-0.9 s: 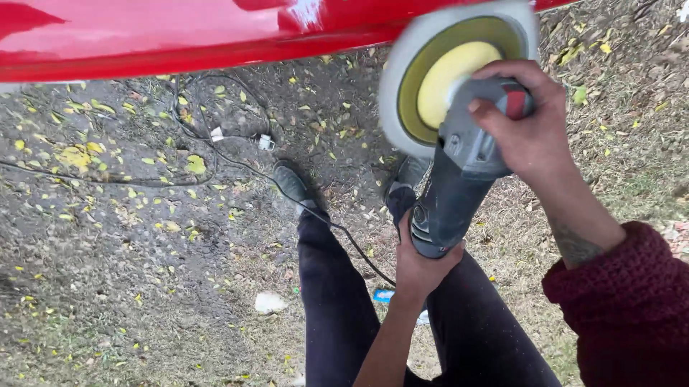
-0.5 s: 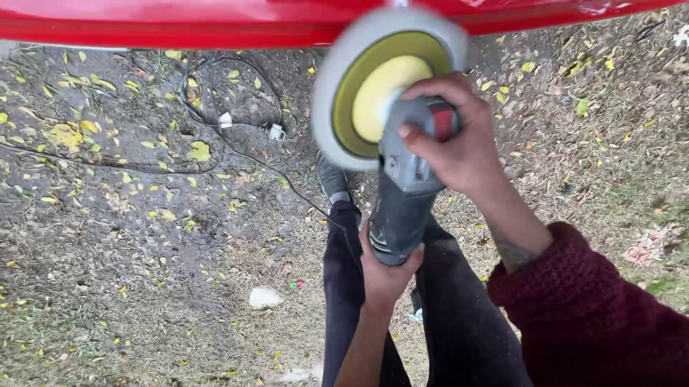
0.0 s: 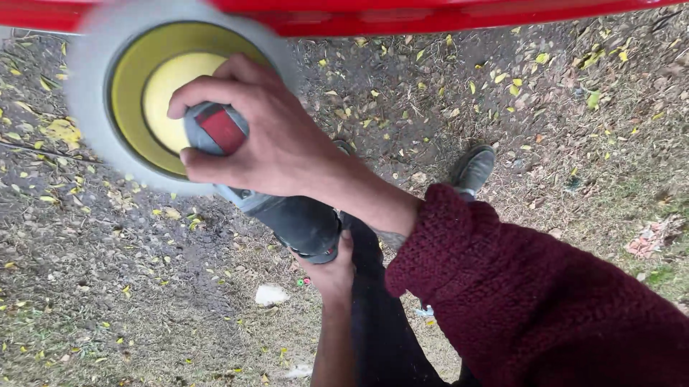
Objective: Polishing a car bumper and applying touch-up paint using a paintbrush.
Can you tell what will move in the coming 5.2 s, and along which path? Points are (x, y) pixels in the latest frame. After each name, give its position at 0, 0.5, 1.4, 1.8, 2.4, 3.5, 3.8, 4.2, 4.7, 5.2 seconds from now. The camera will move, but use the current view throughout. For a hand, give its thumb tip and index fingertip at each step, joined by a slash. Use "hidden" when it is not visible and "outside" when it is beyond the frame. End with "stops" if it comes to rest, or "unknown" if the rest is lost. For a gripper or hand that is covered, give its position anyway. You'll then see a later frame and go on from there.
grey electric polisher with yellow and white pad: (215, 140) (421, 125) (435, 123) (211, 138) (344, 131) (272, 139) (123, 140) (296, 139) (637, 104) (675, 94)
left hand: (350, 234)/(299, 223) (476, 232)/(419, 211) (471, 225)/(427, 201) (346, 207)/(305, 196) (419, 212)/(379, 192) (362, 223)/(318, 207) (298, 211)/(255, 207) (395, 235)/(350, 218) (612, 225)/(555, 197) (666, 210)/(606, 187)
right hand: (198, 161)/(188, 116) (443, 146)/(449, 105) (451, 144)/(458, 109) (203, 177)/(184, 130) (359, 167)/(359, 130) (263, 165)/(254, 133) (98, 173)/(69, 130) (291, 166)/(289, 130) outside outside

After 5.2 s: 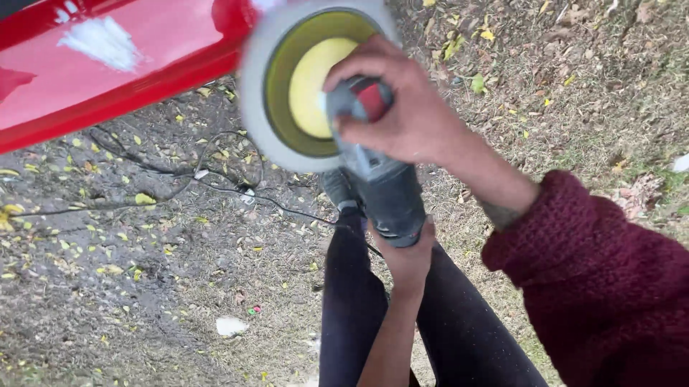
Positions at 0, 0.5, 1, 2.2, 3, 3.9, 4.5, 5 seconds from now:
grey electric polisher with yellow and white pad: (347, 118) (225, 163) (441, 77) (269, 147) (537, 19) (156, 198) (405, 96) (454, 73)
left hand: (432, 221)/(385, 203) (369, 224)/(330, 220) (524, 174)/(465, 164) (420, 195)/(365, 199) (568, 142)/(495, 128) (332, 221)/(297, 223) (483, 196)/(427, 183) (486, 195)/(430, 168)
right hand: (340, 127)/(333, 94) (196, 193)/(179, 160) (447, 78)/(441, 44) (261, 169)/(240, 136) outside (133, 221)/(104, 192) (391, 101)/(382, 70) (478, 34)/(473, 9)

